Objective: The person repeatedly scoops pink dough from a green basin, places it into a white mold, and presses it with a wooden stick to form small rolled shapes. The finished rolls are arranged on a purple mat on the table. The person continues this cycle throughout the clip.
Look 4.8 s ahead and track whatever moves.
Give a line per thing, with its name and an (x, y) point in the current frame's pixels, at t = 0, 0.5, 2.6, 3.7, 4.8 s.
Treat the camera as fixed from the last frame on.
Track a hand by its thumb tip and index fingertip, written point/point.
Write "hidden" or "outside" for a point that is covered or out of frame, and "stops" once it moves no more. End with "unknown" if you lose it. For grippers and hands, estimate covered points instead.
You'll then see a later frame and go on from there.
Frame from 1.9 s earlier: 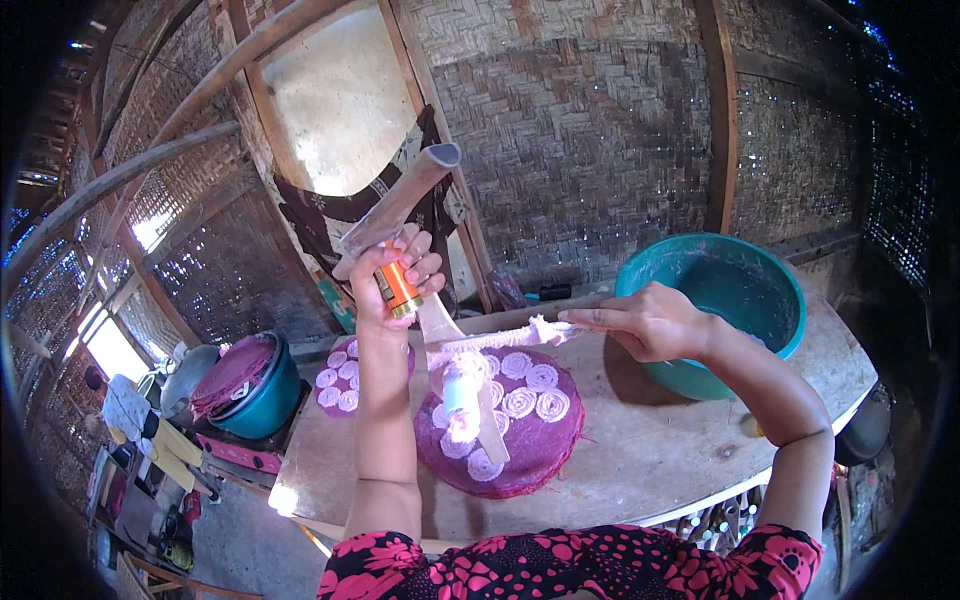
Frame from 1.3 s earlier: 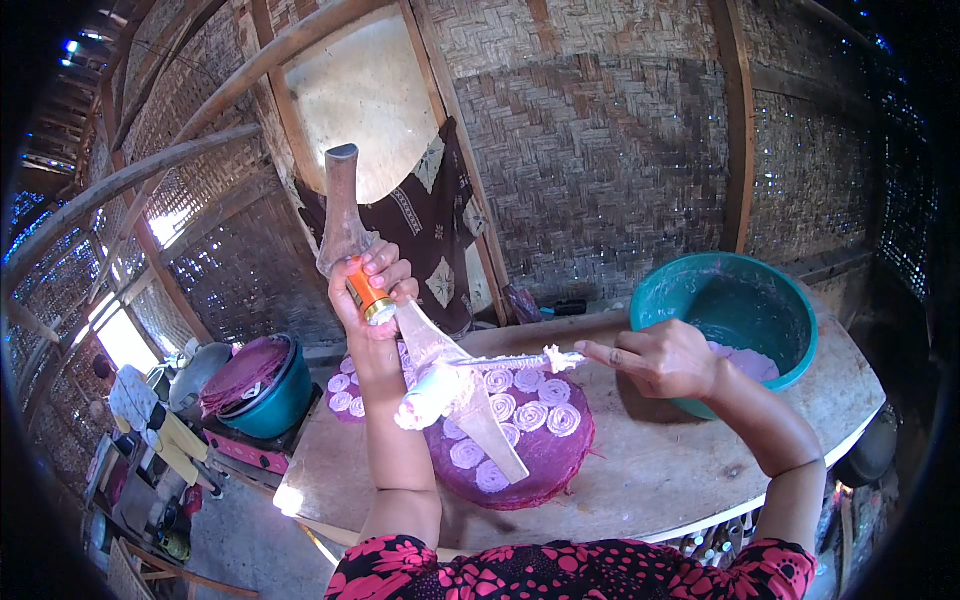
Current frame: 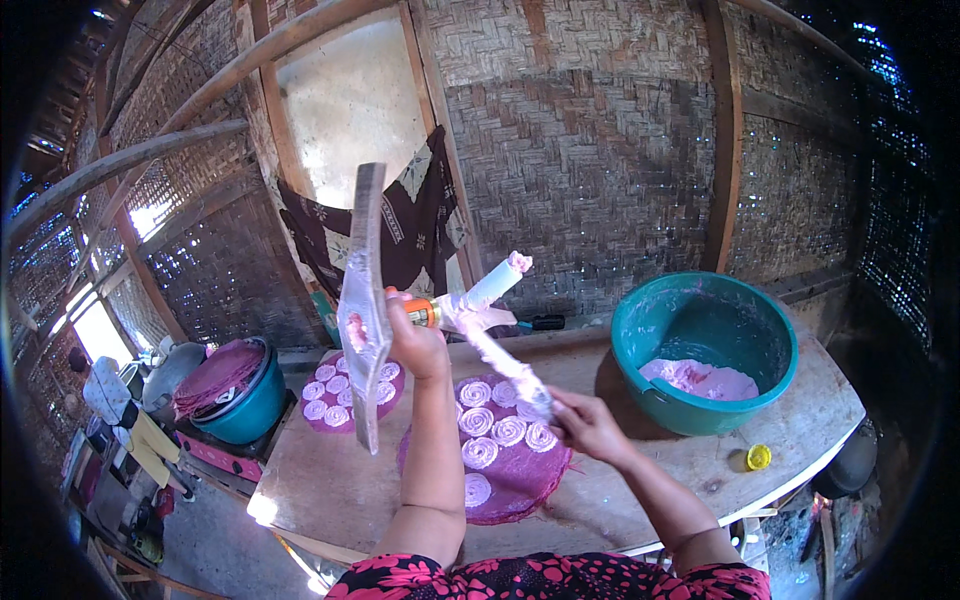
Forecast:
orange press barrel with wooden handle: (370, 310) (389, 313) (464, 405) (551, 420) (533, 442)
white plunger with wooden handle: (473, 304) (512, 398) (606, 372) (604, 352) (559, 407)
dough spatula with wooden handle: (513, 371) (740, 390) stops
left hand: (387, 295)/(388, 292) (395, 319)/(401, 331) (486, 422)/(476, 397) (444, 322)/(489, 264) (464, 374)/(485, 365)
right hand: (552, 407)/(538, 389) (629, 384)/(614, 383) (592, 410)/(600, 362) (646, 390)/(575, 466) (567, 403)/(571, 448)

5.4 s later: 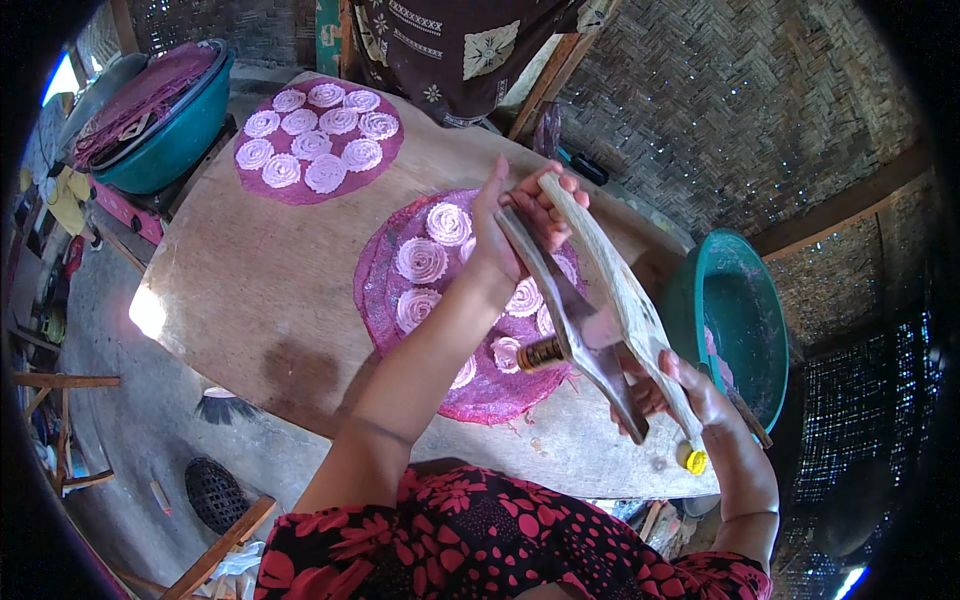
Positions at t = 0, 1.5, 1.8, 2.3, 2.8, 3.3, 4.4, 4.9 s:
orange press barrel with wooden handle: (570, 336) (583, 312) (609, 322) (621, 366) (629, 398) (646, 413) stops
white plunger with wooden handle: (627, 312) (627, 316) (649, 329) (629, 364) (613, 403) (625, 422) stops
round purple mesh mat: (462, 303) (462, 303) (462, 303) (462, 303) (462, 303) (462, 303) (482, 298) (398, 251)
left hand: (502, 158)/(549, 169) (524, 299)/(518, 308) (495, 329)/(494, 330) (467, 353)/(459, 331) (335, 319)/(326, 314) (393, 213)/(392, 219) (435, 219)/(431, 218) (312, 184)/(317, 178)
right hand: (673, 350)/(617, 383) (637, 387)/(607, 376) (649, 399)/(620, 382) (619, 426)/(636, 400) (616, 456)/(658, 433) (574, 376)/(567, 372) (568, 347)/(571, 350) (534, 277)/(536, 271)

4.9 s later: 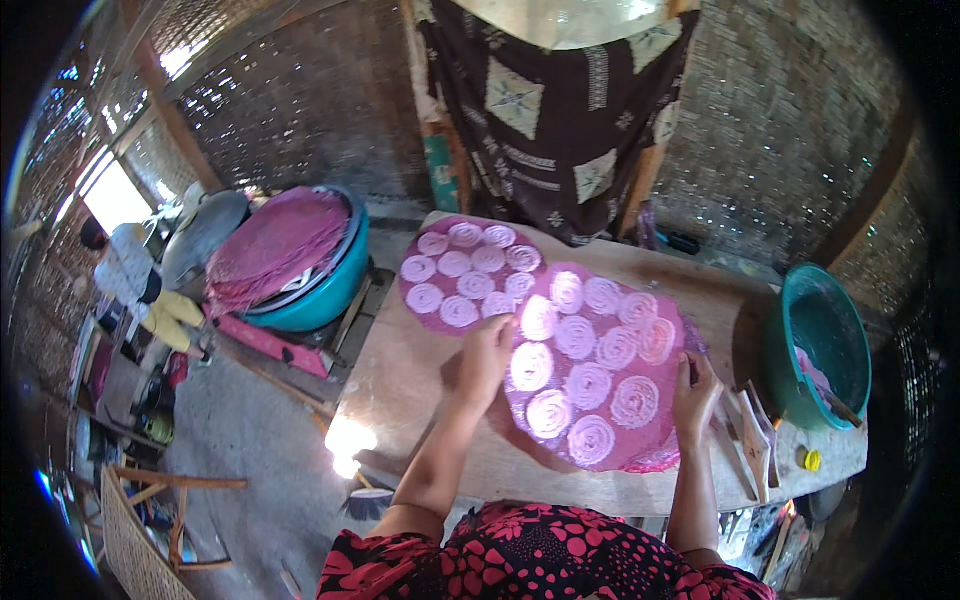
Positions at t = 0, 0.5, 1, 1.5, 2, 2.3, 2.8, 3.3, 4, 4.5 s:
round purple mesh mat: (593, 364) (423, 405) stops
round purple mesh mat: hidden (639, 380) (639, 380) (639, 380) (639, 380) (641, 389) (669, 357) (636, 391) (660, 400) (660, 400)
left hand: (510, 325)/(508, 318) (337, 433)/(348, 426) (330, 419)/(322, 411) (566, 359)/(547, 340) (567, 403)/(559, 399) (558, 436)/(553, 422) (559, 436)/(556, 424) (564, 438)/(560, 428) (574, 442)/(571, 430) (675, 455)/(675, 423)
right hand: (683, 359)/(682, 354) (506, 365)/(506, 361) (535, 365)/(538, 358) (697, 423)/(699, 430) (638, 482)/(641, 452) (656, 476)/(653, 467) (759, 353)/(752, 338) (689, 307)/(684, 297) (740, 360)/(740, 332) (737, 479)/(776, 441)

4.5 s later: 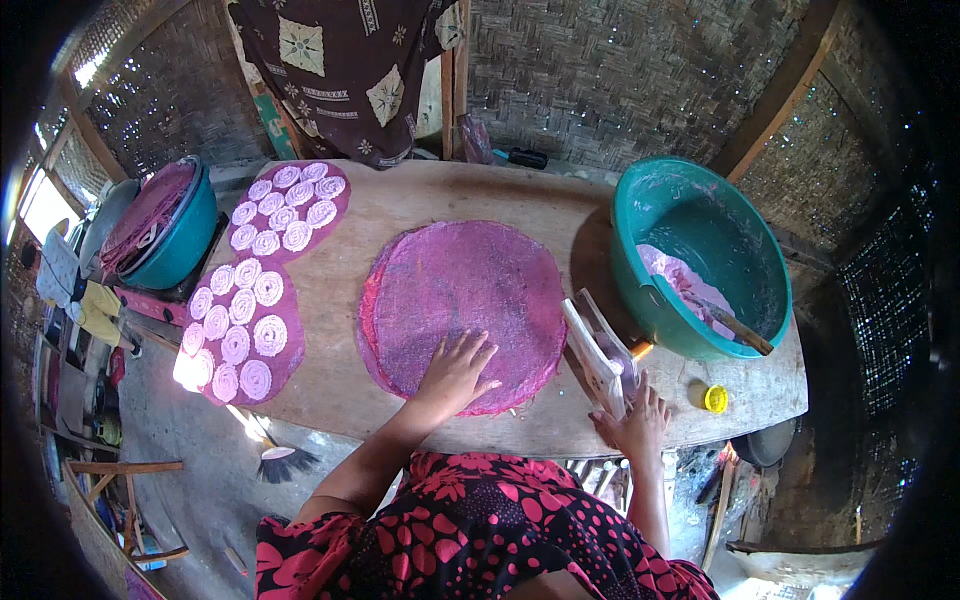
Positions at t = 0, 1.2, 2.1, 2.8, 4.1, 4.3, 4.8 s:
orange press barrel with wooden handle: (618, 354) (403, 325) (405, 316) (407, 330) (369, 336) (370, 338) (390, 307)
white plunger with wooden handle: (597, 364) (413, 294) (422, 286) (425, 301) (410, 325) (411, 326) (415, 279)
left hand: (495, 384)/(491, 345) (301, 260)/(320, 256) (286, 227)/(312, 229) (286, 227)/(301, 236) (258, 226)/(275, 248) (259, 225)/(276, 249) (260, 210)/(300, 214)
right hand: (597, 419)/(649, 373) (441, 292)/(466, 343) (454, 298)/(476, 339) (430, 298)/(402, 321) (438, 338)/(429, 323) (441, 342)/(431, 325) (458, 266)/(434, 315)

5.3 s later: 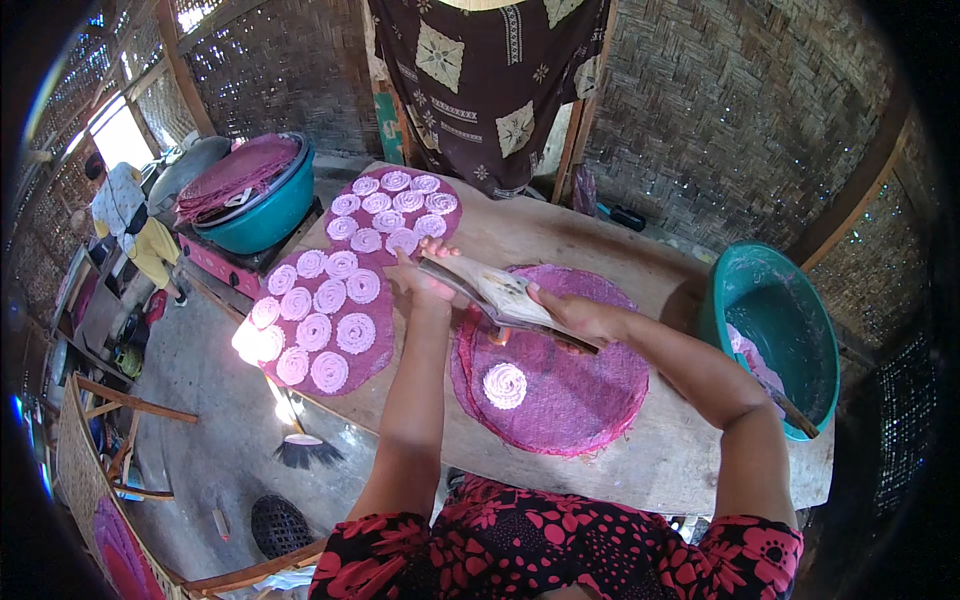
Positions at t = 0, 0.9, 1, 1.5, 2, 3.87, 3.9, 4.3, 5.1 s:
orange press barrel with wooden handle: (501, 319) (501, 302) (496, 305) (480, 270) (494, 322) (566, 315) (560, 316) (379, 286) (304, 377)
white plunger with wooden handle: (510, 294) (516, 282) (510, 284) (497, 244) (517, 305) (595, 302) (593, 299) (389, 244) (292, 341)
left hand: (395, 247)/(424, 250) (402, 227)/(426, 236) (392, 223)/(416, 231) (352, 198)/(392, 178) (387, 290)/(418, 285) (534, 325)/(527, 297) (541, 331)/(539, 296) (422, 275)/(414, 251) (330, 349)/(316, 335)
right hand: (535, 287)/(546, 339) (542, 276)/(566, 324) (534, 277)/(557, 328) (527, 244)/(531, 296) (549, 305)/(545, 353) (622, 312)/(593, 356) (623, 307)/(592, 352) (582, 318)/(577, 307) (519, 357)/(508, 354)

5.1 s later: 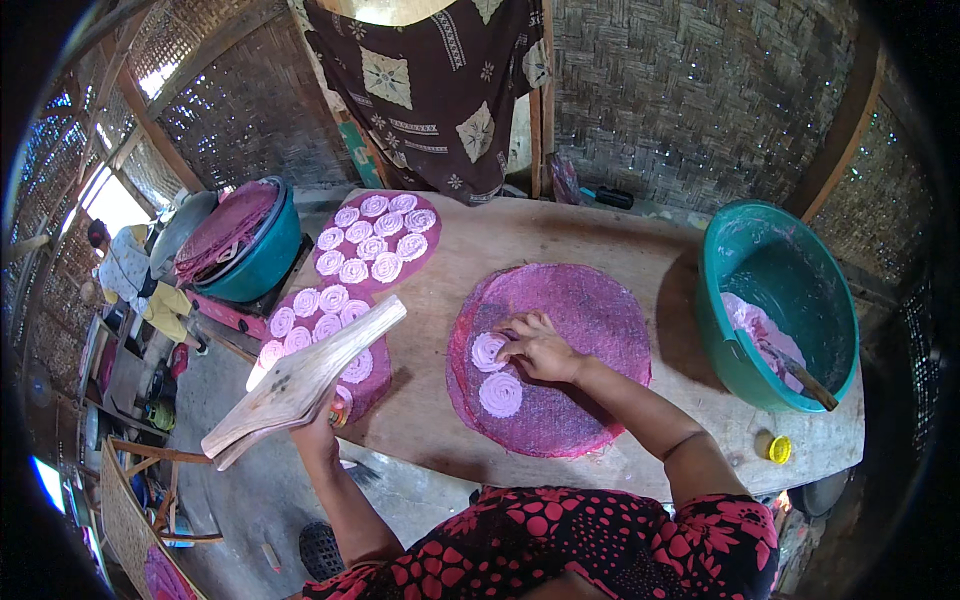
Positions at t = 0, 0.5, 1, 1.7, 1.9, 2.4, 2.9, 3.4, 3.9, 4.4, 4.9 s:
orange press barrel with wooden handle: (307, 414) (340, 402) (484, 356) (584, 326) (482, 279) (470, 167) (541, 220) (542, 230) (631, 246) (608, 291) (477, 257)
white plunger with wooden handle: (291, 382) (331, 373) (539, 361) (694, 364) (770, 316) (618, 223) (585, 270) (592, 263) (555, 214) (473, 240) (367, 311)
dough spatula with wooden handle: (804, 381) (804, 381) (804, 381) (804, 381) (804, 381) (804, 381) (798, 324) (768, 338) (806, 326) (713, 320) (592, 321)
left hand: (326, 385)/(312, 373) (374, 376)/(365, 363) (562, 393)/(571, 367) (578, 371)/(581, 352) (537, 309)/(538, 298) (495, 181)/(512, 161) (569, 237)/(574, 203) (581, 230)/(568, 194) (649, 252)/(639, 235) (618, 257)/(604, 244) (504, 269)/(499, 238)
right hand: (515, 362)/(504, 361) (524, 323)/(507, 305) (577, 303)/(592, 322) (682, 273)/(700, 234) (844, 228)/(852, 231) (746, 282)/(749, 280) (818, 352)/(809, 343) (774, 349)/(774, 351) (830, 351)/(818, 358) (745, 339)/(731, 347) (676, 345)/(664, 307)

